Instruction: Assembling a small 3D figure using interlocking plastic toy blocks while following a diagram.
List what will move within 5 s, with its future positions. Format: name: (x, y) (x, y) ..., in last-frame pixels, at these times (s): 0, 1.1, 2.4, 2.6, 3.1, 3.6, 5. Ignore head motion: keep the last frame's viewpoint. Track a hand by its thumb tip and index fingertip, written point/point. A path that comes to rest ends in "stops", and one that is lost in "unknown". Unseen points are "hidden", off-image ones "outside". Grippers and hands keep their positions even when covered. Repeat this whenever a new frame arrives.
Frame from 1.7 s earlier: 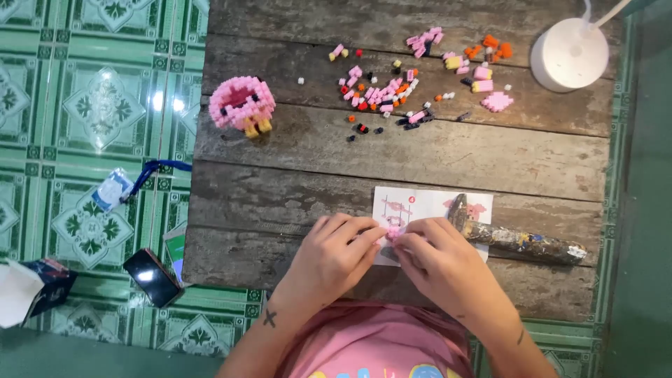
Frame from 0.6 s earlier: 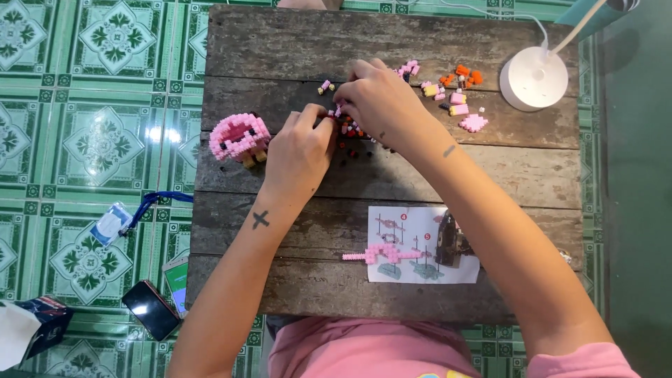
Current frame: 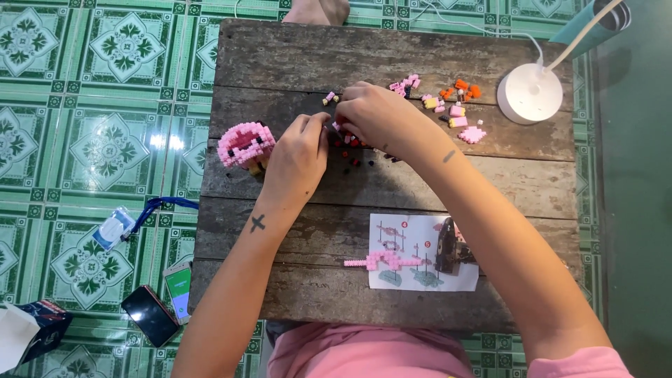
small pink block: hidden (403, 150) (411, 171) (410, 173) (411, 175) (402, 161) (409, 170)
small pink block: hidden (406, 188) (406, 188) (406, 188) (406, 188) (403, 187) (414, 168)
left hand: (326, 131)/(329, 118) (397, 156)/(404, 144) (403, 176)/(411, 162) (402, 175)/(411, 162) (403, 177)/(413, 167) (397, 165)/(406, 155) (407, 174)/(411, 159)
right hand: (346, 127)/(346, 121) (420, 168)/(418, 147) (413, 175)/(412, 165) (413, 175)/(414, 166) (410, 176)/(411, 169) (408, 194)/(410, 185) (410, 172)/(413, 161)

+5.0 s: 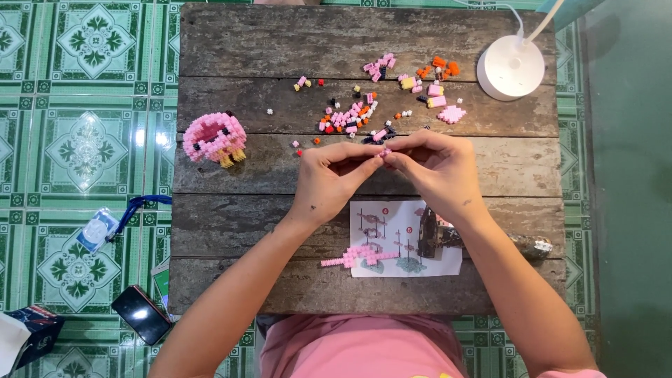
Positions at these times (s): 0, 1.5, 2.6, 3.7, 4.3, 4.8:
flat pink block assembly: (360, 256) (366, 252) (373, 243) stops
small pink block: (387, 151) (419, 211) (392, 258) hidden hidden hidden
left hand: (381, 158)/(384, 142) (357, 263)/(360, 249) (365, 266)/(368, 258) stops
right hand: (384, 156)/(387, 144) (424, 217)/(425, 218) (397, 274)/(393, 262) (388, 273)/(383, 267) (388, 274)/(380, 265) (380, 277)/(378, 270)

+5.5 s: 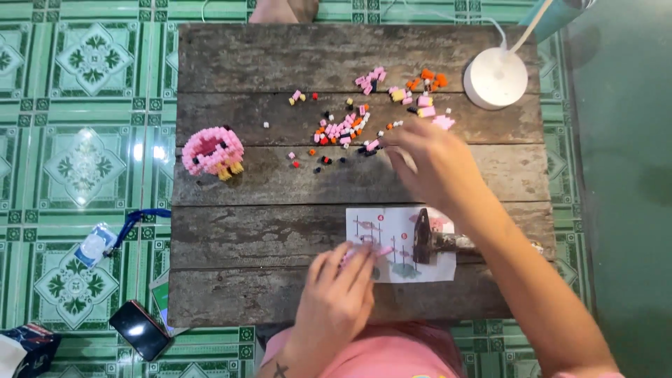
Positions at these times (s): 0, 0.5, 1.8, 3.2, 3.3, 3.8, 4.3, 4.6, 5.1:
flat pink block assembly: (364, 253) (360, 254) (371, 264) (385, 276) (386, 275) (376, 276) (370, 268) (371, 267) (377, 266)
small pink block: (362, 109) (356, 107) (383, 270) (394, 272) hidden hidden hidden hidden hidden
left hand: (366, 281)/(373, 253) (369, 281)/(373, 257) (363, 270)/(369, 264) (382, 278)/(386, 271) (384, 278)/(384, 270) (392, 296)/(383, 270) (288, 97)/(290, 100) (289, 92)/(291, 90) (306, 186)/(314, 186)
right hand: (387, 149)/(383, 144) (358, 109)/(357, 102) (393, 273)/(386, 273) (395, 271)/(393, 268) (396, 271)/(395, 264) (396, 274)/(393, 274) (391, 270)/(394, 270) (391, 270)/(393, 270) (394, 272)/(394, 264)

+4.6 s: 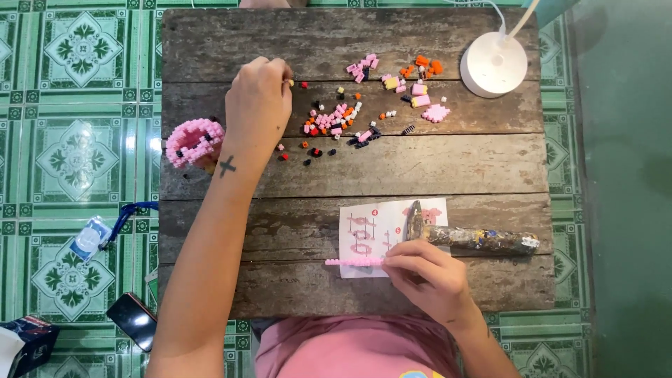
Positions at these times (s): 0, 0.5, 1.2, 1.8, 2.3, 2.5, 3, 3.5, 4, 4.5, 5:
flat pink block assembly: (365, 262) (373, 261) (378, 259) (380, 258) (378, 261) (376, 263) (375, 264) (374, 266) (376, 268) stops
left hand: (283, 81)/(285, 78) (299, 179)/(307, 180) (335, 267)/(335, 267) (342, 268)/(341, 265) (338, 269)/(339, 264) (338, 271)/(338, 262) (340, 268)/(334, 262) (339, 270)/(343, 256) (338, 276)/(347, 266) (351, 281)/(351, 271) (347, 281)/(350, 274)
right hand: (386, 266)/(388, 266) (389, 267)/(390, 259) (394, 264)/(395, 256) (394, 264)/(396, 254) (395, 264)/(394, 260) (396, 266)/(394, 263) (394, 268)/(392, 265) (396, 268)/(392, 264) (394, 268)/(391, 260) (393, 269)/(390, 264) (391, 275)/(393, 266)

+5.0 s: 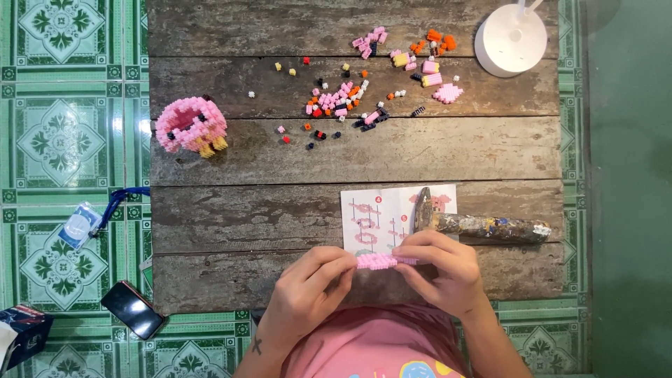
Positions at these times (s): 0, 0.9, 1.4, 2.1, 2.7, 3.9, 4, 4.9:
pink block pig figure: (191, 126) (191, 126) (239, 156) (340, 205) (371, 223) (372, 223) (373, 222) (373, 238)
flat pink block assembly: (377, 261) (399, 236) (408, 232) (427, 219) (377, 218) (373, 217) (373, 216) (374, 260)
left hand: (350, 271)/(353, 263) (240, 187)/(184, 113) (227, 177)/(220, 150) (311, 225)/(330, 210) (347, 241)/(351, 208) (358, 221)/(361, 206) (360, 218)/(364, 201) (389, 272)/(378, 228)
right hand: (395, 264)/(397, 254) (427, 251)/(421, 252) (432, 244)/(431, 249) (449, 230)/(456, 229) (400, 233)/(401, 234) (386, 248)/(398, 233) (382, 247)/(395, 232) (390, 273)/(397, 267)

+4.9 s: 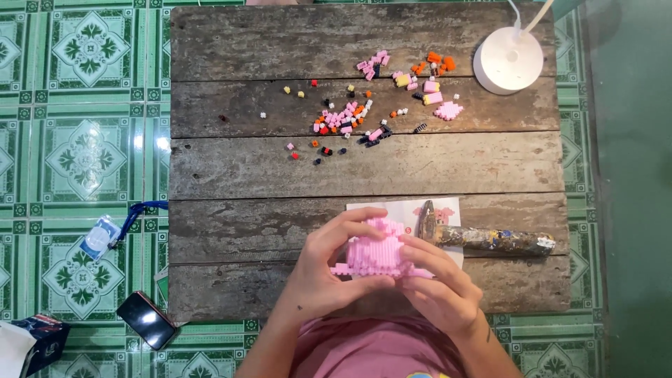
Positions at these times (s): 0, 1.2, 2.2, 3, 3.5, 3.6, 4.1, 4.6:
pink block pig figure: (377, 249) (389, 259) (380, 273) (366, 252) (373, 268) (379, 270) (380, 280) (380, 281)
flat pink block assembly: (379, 271) (391, 287) (383, 300) (370, 264) (371, 246) (373, 246) (381, 255) (382, 252)
left hand: (393, 282)/(382, 239) (373, 298)/(358, 268) (375, 310)/(369, 272) (363, 252)/(358, 236) (337, 254)/(368, 235) (349, 278)/(361, 221) (393, 311)/(381, 251) (390, 307)/(378, 256)
right hand: (395, 284)/(402, 278) (417, 288)/(419, 255) (412, 303)/(408, 266) (376, 296)/(405, 240) (377, 284)/(391, 246) (375, 287)/(395, 244) (374, 290)/(388, 246) (375, 296)/(391, 248)

